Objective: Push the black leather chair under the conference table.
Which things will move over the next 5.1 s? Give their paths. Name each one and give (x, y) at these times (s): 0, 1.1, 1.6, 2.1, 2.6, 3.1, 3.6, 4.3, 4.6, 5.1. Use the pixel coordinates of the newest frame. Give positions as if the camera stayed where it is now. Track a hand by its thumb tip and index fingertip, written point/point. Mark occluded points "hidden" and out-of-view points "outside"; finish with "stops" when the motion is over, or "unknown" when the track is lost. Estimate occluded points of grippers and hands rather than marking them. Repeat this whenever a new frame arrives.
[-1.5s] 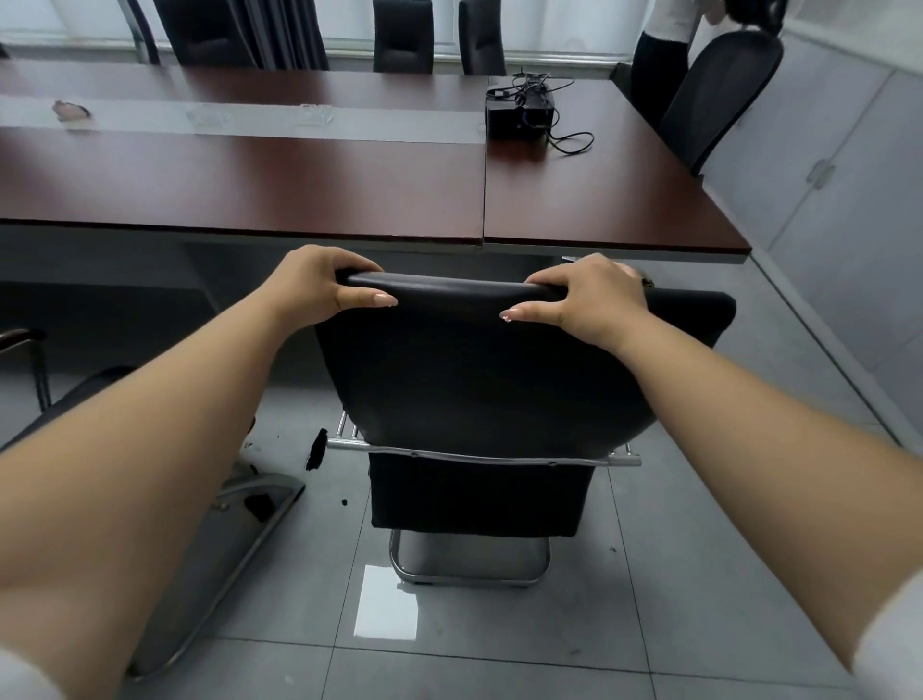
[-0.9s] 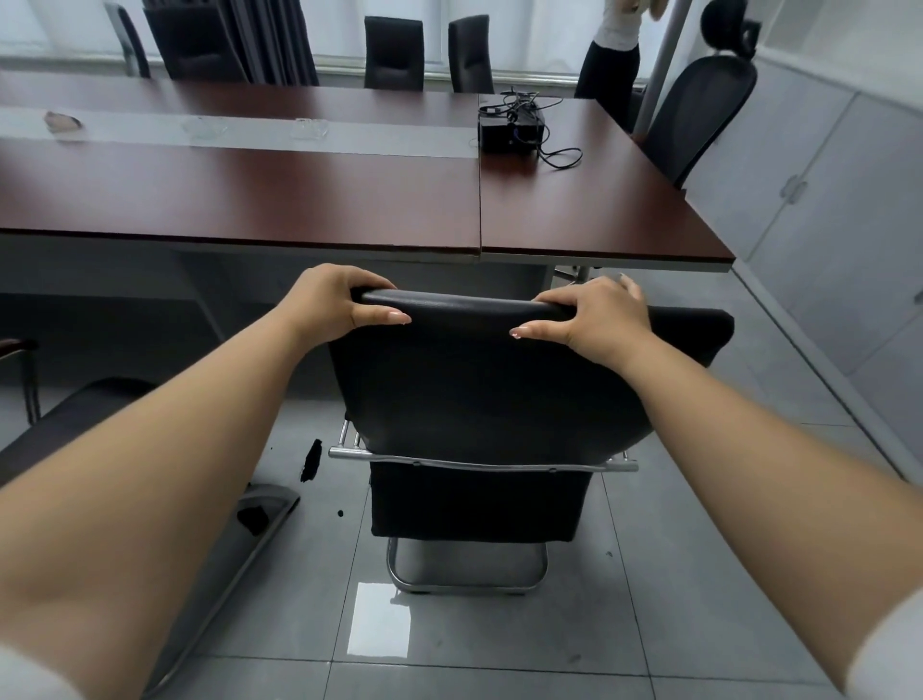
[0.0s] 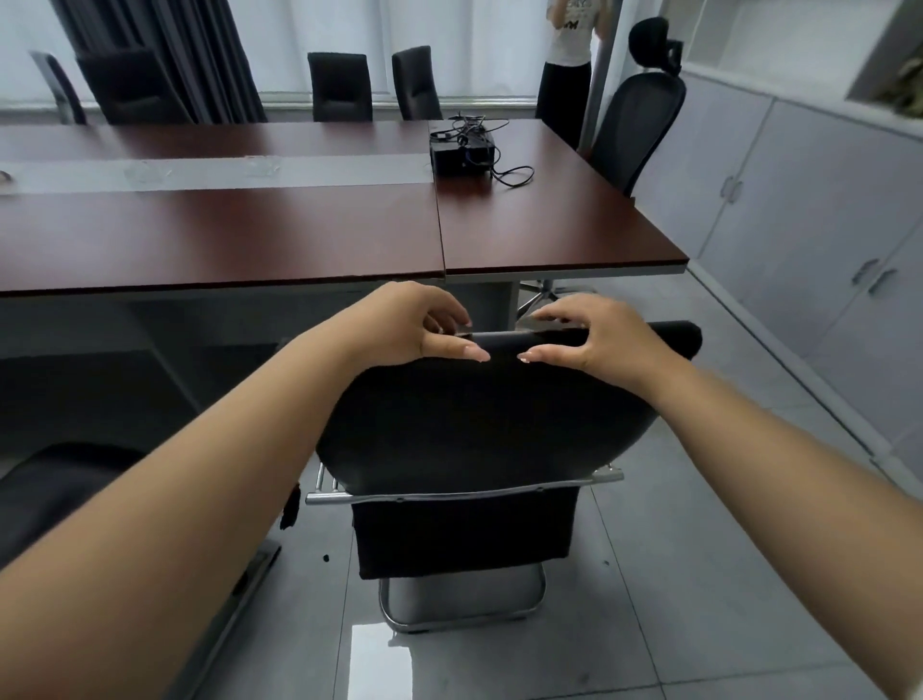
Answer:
black leather chair with wooden armrests: (476, 455) (561, 412) (567, 423) (547, 446) (437, 412) stops
black leather chair with wooden armrests: (50, 491) (50, 491) (50, 491) (50, 491) (50, 491) (50, 491) (50, 491) (50, 491) (50, 491) outside
left hand: (489, 355)/(475, 322) (600, 334)/(547, 305) (597, 336)/(532, 314) (565, 316)/(544, 311) (690, 430)/(693, 436) (548, 600)/(564, 595) outside outside outside (8, 578)/(1, 587)
right hand: (522, 355)/(526, 313) (622, 315)/(617, 293) (606, 327)/(600, 311) (638, 342)/(638, 306) (674, 437)/(673, 442) (564, 575)/(550, 568) outside (7, 592)/(10, 597) (29, 554)/(51, 563) (38, 559)/(72, 574)

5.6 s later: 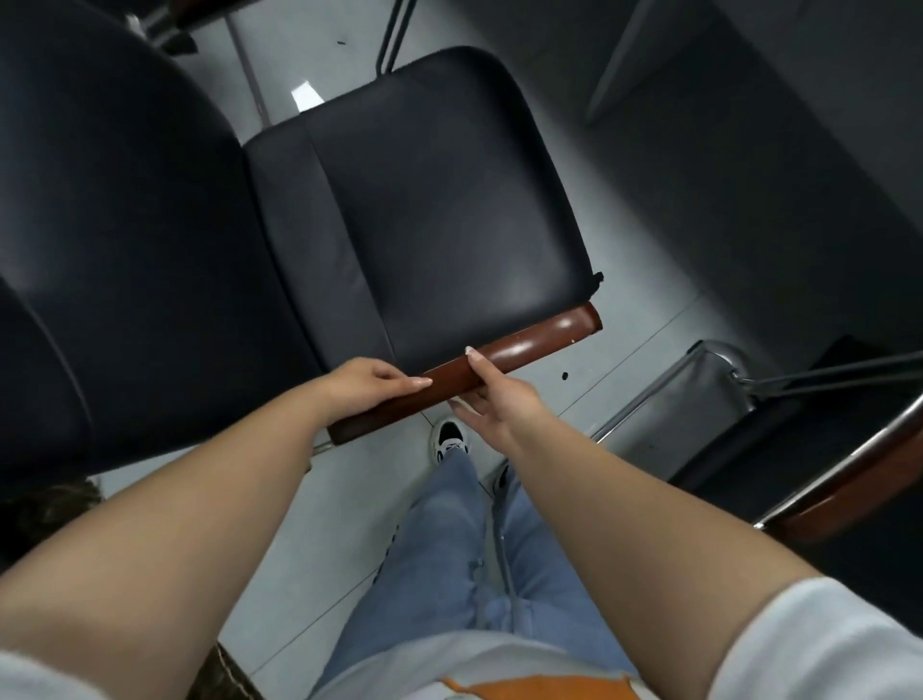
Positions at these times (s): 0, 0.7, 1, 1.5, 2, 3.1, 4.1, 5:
black leather chair with wooden armrests: (310, 253) (420, 276) (429, 291) (370, 289) stops
left hand: (432, 380)/(421, 394) (585, 366)/(577, 386) (582, 360)/(576, 379) (574, 371)/(597, 377) (497, 594)/(509, 606) outside outside outside
right hand: (460, 351)/(459, 362) (609, 326)/(603, 346) (619, 332)/(610, 347) (674, 361)/(679, 375) (615, 626)/(600, 651) outside outside outside

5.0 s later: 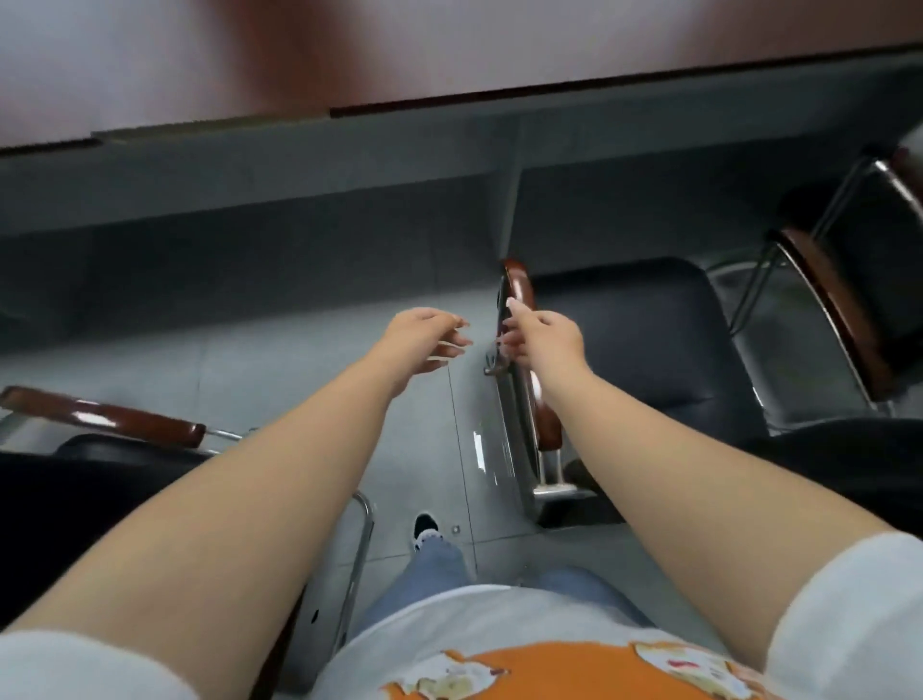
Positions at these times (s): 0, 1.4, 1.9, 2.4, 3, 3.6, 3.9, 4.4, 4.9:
black leather chair with wooden armrests: (678, 397) (645, 364) (654, 384) (653, 366) (643, 348) (643, 360) (641, 362) (666, 363) (666, 363)
left hand: (455, 318)/(468, 325) (522, 265)/(514, 278) (523, 280)/(524, 302) (525, 247)/(524, 267) (521, 224)/(522, 244) (511, 236)/(510, 264) (512, 245)/(509, 262) (498, 227)/(494, 243) (484, 220)/(488, 235)
right hand: (510, 300)/(504, 324) (523, 276)/(523, 307) (517, 304)/(522, 338) (515, 267)/(523, 309) (518, 249)/(515, 272) (509, 255)/(506, 284) (510, 259)/(508, 288) (511, 240)/(516, 260) (508, 228)/(502, 242)

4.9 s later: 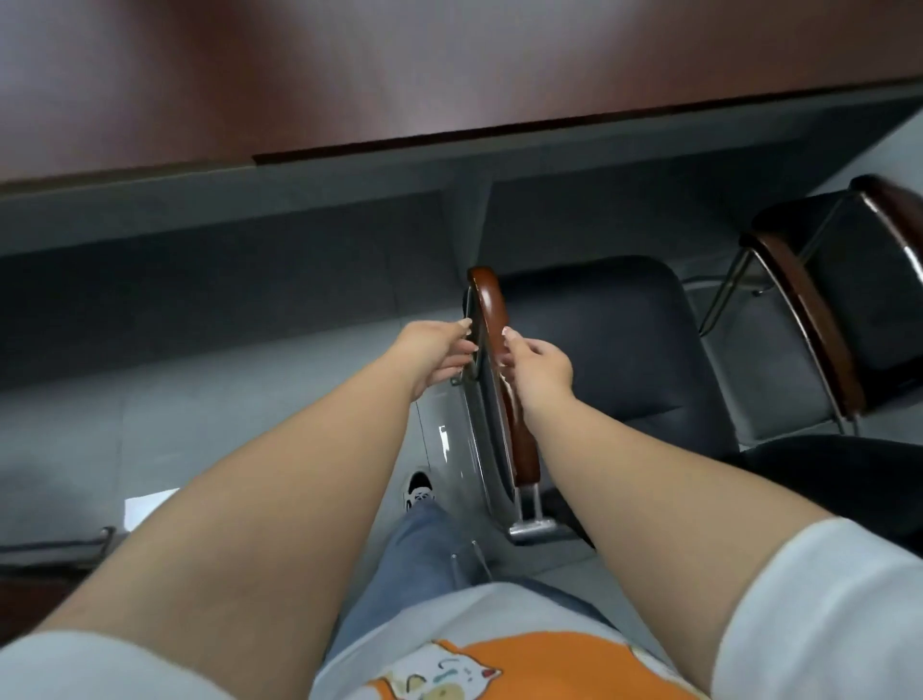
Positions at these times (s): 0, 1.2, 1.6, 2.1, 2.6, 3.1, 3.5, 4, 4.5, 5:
black leather chair with wooden armrests: (656, 404) (656, 404) (656, 404) (637, 390) (625, 382) (607, 386) (609, 387) (615, 379) (612, 385) (598, 365)
left hand: (471, 320)/(475, 333) (538, 465)/(561, 483) unknown
right hand: (501, 328)/(494, 344) (623, 467)/(604, 487) unknown

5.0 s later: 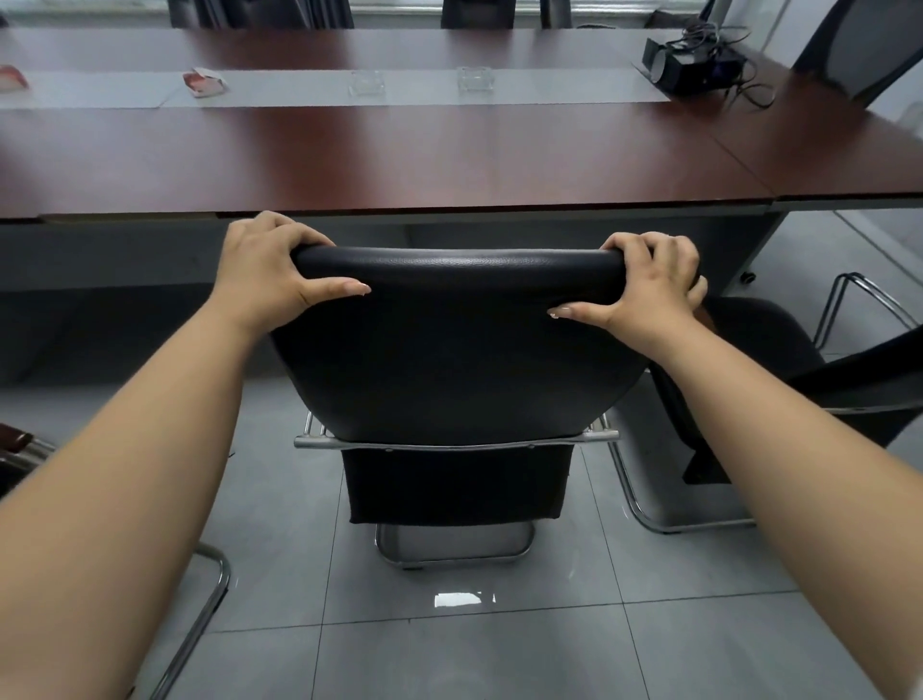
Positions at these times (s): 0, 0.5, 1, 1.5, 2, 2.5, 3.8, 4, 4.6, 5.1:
black leather chair with wooden armrests: (456, 393) (451, 401) (452, 397) (457, 399) (460, 405) (494, 359) stops
left hand: (360, 281)/(330, 243) (343, 298)/(324, 264) (349, 285)/(323, 253) (361, 294)/(325, 266) (362, 305)/(331, 277) (246, 418)/(254, 403) (13, 377)/(41, 383) (16, 373)/(40, 377) outside/(3, 390) outside
right hand: (552, 304)/(596, 250) (546, 309)/(583, 271) (547, 291)/(579, 258) (559, 294)/(590, 258) (568, 315)/(600, 276) (359, 427)/(368, 417) (53, 364)/(67, 380) (59, 351)/(72, 365) outside/(18, 365) outside

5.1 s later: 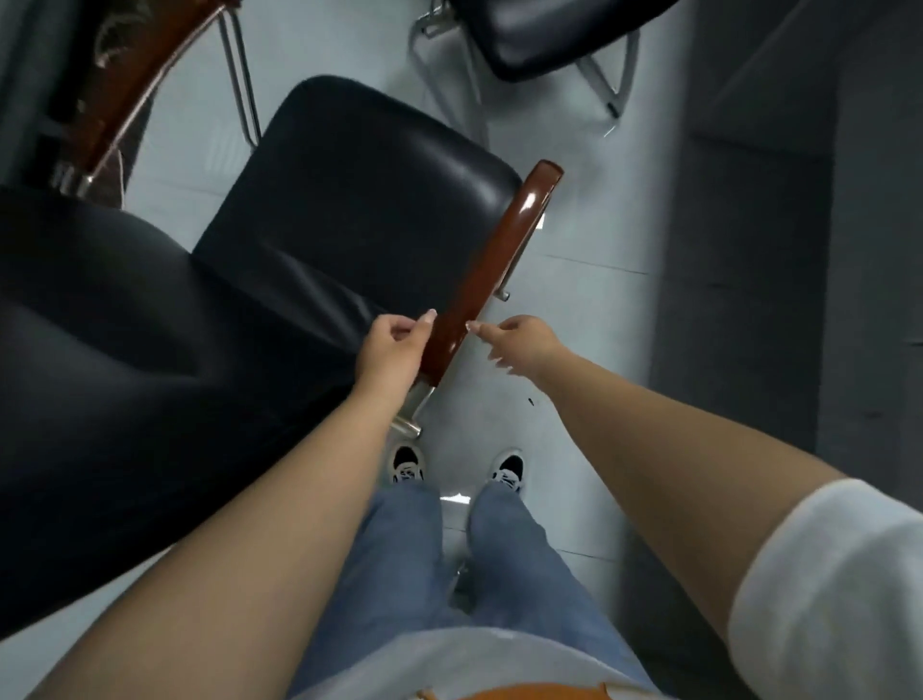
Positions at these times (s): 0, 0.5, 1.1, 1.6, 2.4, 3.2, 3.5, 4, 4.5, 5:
black leather chair with wooden armrests: (288, 296) (301, 291) (306, 340) (310, 339) (373, 352) (393, 342) (380, 350) (342, 365) stops
left hand: (430, 307)/(419, 324) (448, 316)/(444, 331) (448, 411)/(438, 418) (448, 409)/(432, 410) (494, 455)/(483, 454) (514, 464)/(500, 458) (500, 471)/(487, 470) (571, 450)/(570, 445) (582, 546)/(590, 546) outside
right hand: (466, 317)/(483, 341) (458, 282)/(462, 292) (461, 381)/(462, 384) (512, 321)/(510, 338) (575, 377)/(566, 388) (604, 396)/(589, 410) (585, 426)/(576, 428) (602, 489)/(593, 491) (632, 574)/(614, 575) outside

